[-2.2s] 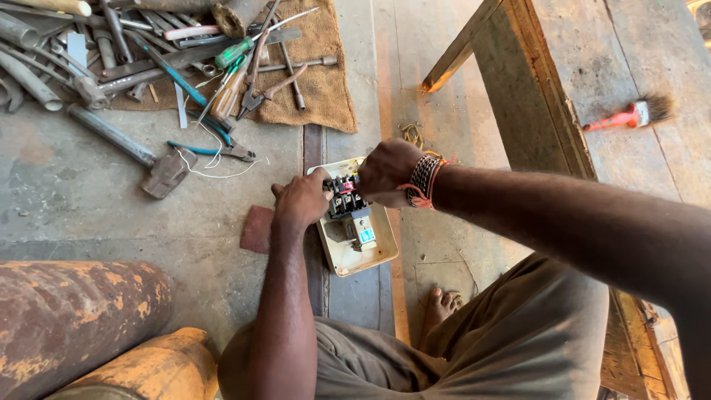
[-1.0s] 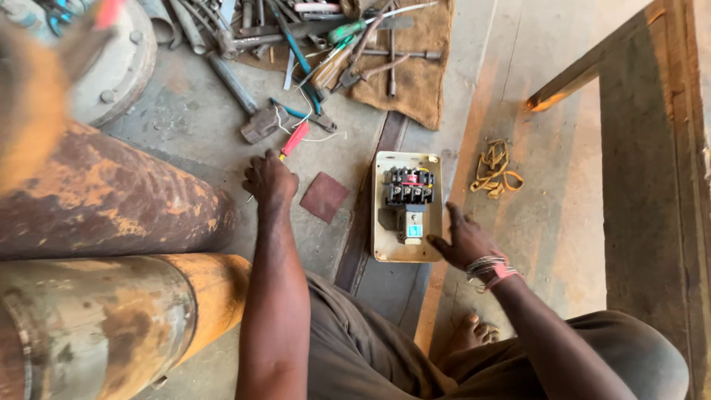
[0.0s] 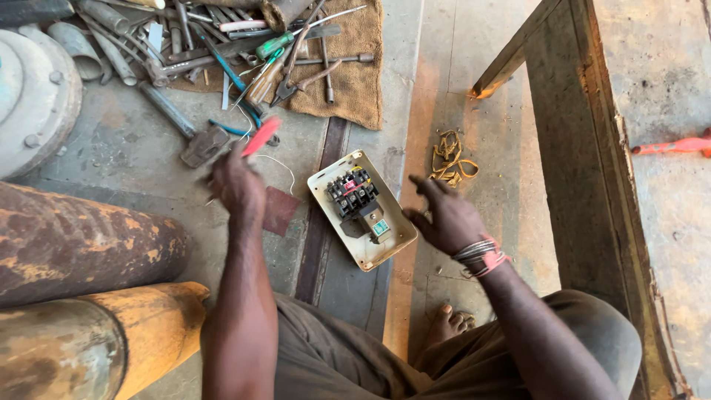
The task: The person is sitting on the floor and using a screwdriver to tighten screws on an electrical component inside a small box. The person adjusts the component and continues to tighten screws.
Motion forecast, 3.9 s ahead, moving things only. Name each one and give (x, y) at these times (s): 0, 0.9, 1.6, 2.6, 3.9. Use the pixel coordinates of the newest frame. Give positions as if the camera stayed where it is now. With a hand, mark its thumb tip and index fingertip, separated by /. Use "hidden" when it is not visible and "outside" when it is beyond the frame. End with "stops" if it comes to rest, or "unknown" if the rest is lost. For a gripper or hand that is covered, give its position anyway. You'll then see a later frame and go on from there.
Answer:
red-handled screwdriver with yellow shaft: (250, 148) (395, 261) (397, 264) (397, 254) (405, 251)
left hand: (249, 164)/(245, 144) (327, 223)/(332, 170) (338, 227)/(357, 218) (346, 210)/(354, 205) (350, 217)/(359, 184)
right hand: (404, 211)/(412, 172) (409, 283)/(399, 259) (416, 283)/(399, 262) (411, 275)/(401, 250) (412, 261)/(413, 245)

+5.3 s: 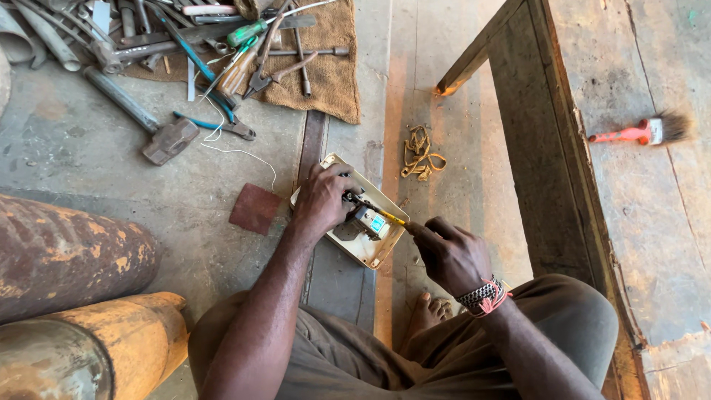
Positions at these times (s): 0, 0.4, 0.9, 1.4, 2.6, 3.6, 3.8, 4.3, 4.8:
red-handled screwdriver with yellow shaft: (404, 224) (403, 224) (401, 221) (401, 222) (397, 212) (407, 212) (407, 213) (406, 211) (402, 207)
left hand: (348, 207)/(355, 193) (351, 208)/(351, 191) (350, 208)/(348, 193) (352, 204)/(349, 190) (347, 205)/(350, 190) (361, 197)/(356, 183) stops
right hand: (420, 241)/(408, 224) (420, 242)/(405, 226) (421, 239)/(406, 223) (420, 241)/(405, 224) (428, 238)/(398, 210) (430, 233)/(410, 212) (429, 235)/(410, 212) (427, 229)/(408, 212) (423, 219)/(405, 205)

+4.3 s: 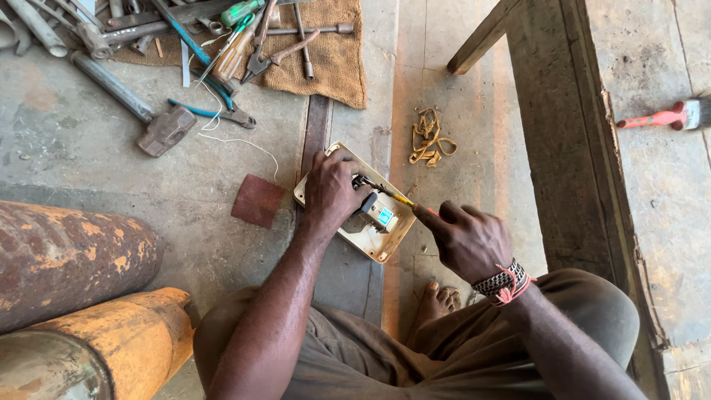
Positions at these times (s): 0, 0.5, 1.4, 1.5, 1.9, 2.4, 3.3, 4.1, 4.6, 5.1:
cream box with black electrical contactor: (357, 202) (356, 203) (355, 201) (354, 201) (356, 200) (355, 201) (352, 201) (359, 196) (350, 174) (352, 175)
red-handled screwdriver with yellow shaft: (413, 206) (410, 201) (425, 210) (430, 226) (427, 233) (426, 225) (399, 207) (435, 192) (437, 195) (397, 204)
left hand: (366, 191)/(361, 177) (364, 192)/(361, 174) (372, 203)/(383, 179) (362, 223)/(385, 191) (359, 219)/(383, 208) (360, 219)/(384, 204) (354, 211)/(384, 196) (313, 177)/(300, 125) (341, 227)/(318, 198) (381, 211)/(389, 196)
right hand: (436, 224)/(416, 207) (432, 215)/(413, 199) (438, 224)/(438, 213) (441, 238)/(439, 227) (440, 244)/(433, 235) (450, 238)/(429, 227) (413, 215)/(423, 202) (446, 200)/(439, 191) (451, 205)/(463, 191) (399, 207)/(408, 182)

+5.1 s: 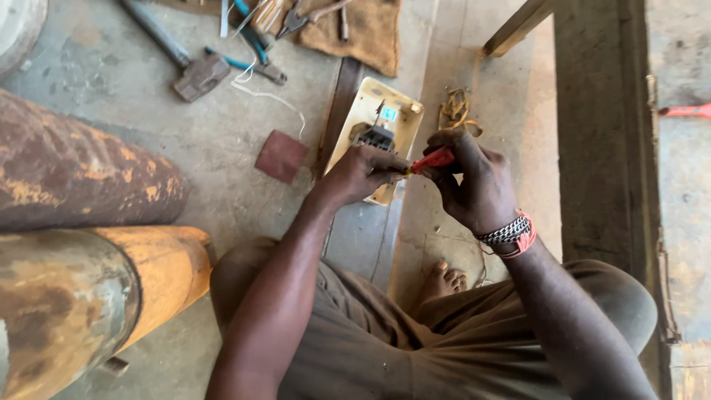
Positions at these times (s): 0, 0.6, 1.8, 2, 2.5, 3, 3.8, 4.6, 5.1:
red-handled screwdriver with yellow shaft: (420, 166) (411, 167) (407, 169) (401, 175) (381, 175) (390, 180) (391, 176) (410, 174) (399, 180)
left hand: (401, 179)/(411, 164) (396, 178)/(405, 167) (393, 181)/(402, 172) (378, 159)/(386, 150) (334, 147)/(335, 144) (332, 153)/(337, 136) (337, 155)/(336, 125) (342, 161)/(336, 120) (393, 183)/(401, 172)
right hand: (421, 168)/(434, 144) (416, 168)/(429, 142) (413, 171)/(428, 148) (409, 179)/(418, 163) (400, 178)/(406, 178) (413, 180)/(424, 181) (410, 175)/(419, 174) (418, 172)/(433, 169) (414, 189)/(410, 184)

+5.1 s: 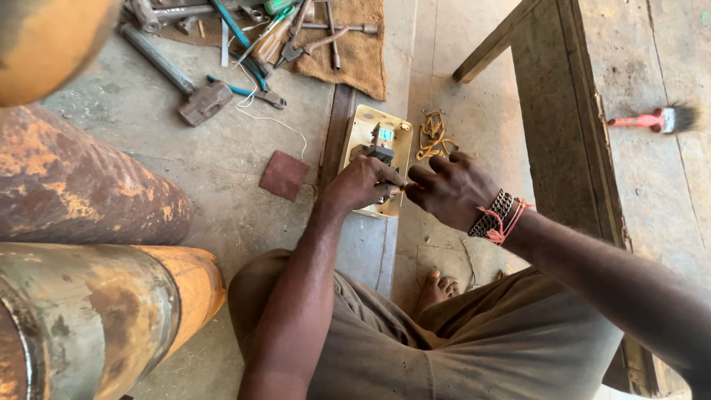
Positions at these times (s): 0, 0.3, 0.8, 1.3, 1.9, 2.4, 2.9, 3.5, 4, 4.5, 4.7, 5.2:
red-handled screwdriver with yellow shaft: (408, 187) (404, 187) (403, 185) (402, 183) (398, 180) (389, 179) (394, 182) (389, 183) (384, 185) (397, 183) (393, 184) (390, 187)
left hand: (396, 193)/(403, 182) (394, 192)/(400, 182) (395, 190)/(400, 181) (391, 187)/(399, 179) (392, 193)/(398, 178) (369, 192)/(378, 164) (364, 184)/(372, 162) (358, 176)/(372, 159) (358, 181)/(369, 157) (358, 180)/(369, 156) (360, 188)/(367, 159) (356, 183)/(368, 155)
right hand: (422, 194)/(418, 190) (422, 193)/(420, 189) (421, 187)/(424, 186) (420, 184)/(424, 184) (411, 185)/(410, 181) (409, 179)/(417, 179) (413, 163)/(418, 174) (405, 183)/(403, 185) (397, 181)/(403, 174) (413, 171)/(425, 178) (412, 177)/(415, 176) (416, 180)/(421, 179)

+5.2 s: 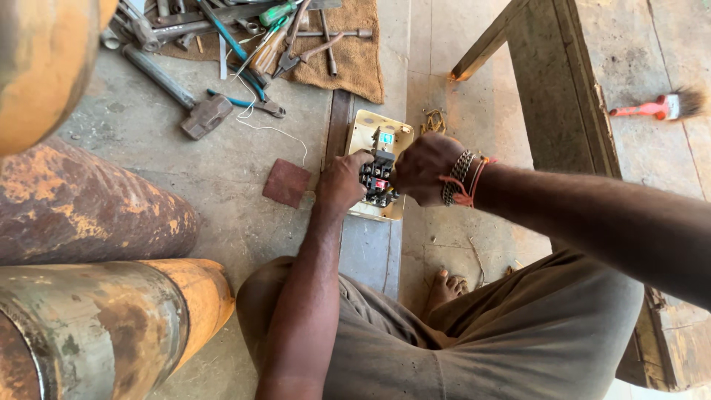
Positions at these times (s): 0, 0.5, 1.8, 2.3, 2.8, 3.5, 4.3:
red-handled screwdriver with yellow shaft: (392, 189) (400, 180) (386, 190) (384, 189) (377, 188) (387, 187) (391, 184)
left hand: (359, 187)/(369, 158) (375, 183)/(394, 167) (381, 199)/(383, 183) (379, 199)/(382, 185) (344, 180)/(343, 165) stops
right hand: (418, 181)/(422, 180) (411, 174)/(426, 175) (399, 193)/(398, 189) (400, 183)/(411, 181) (399, 185)/(410, 183) (392, 177)/(410, 179) (404, 181)/(403, 177)

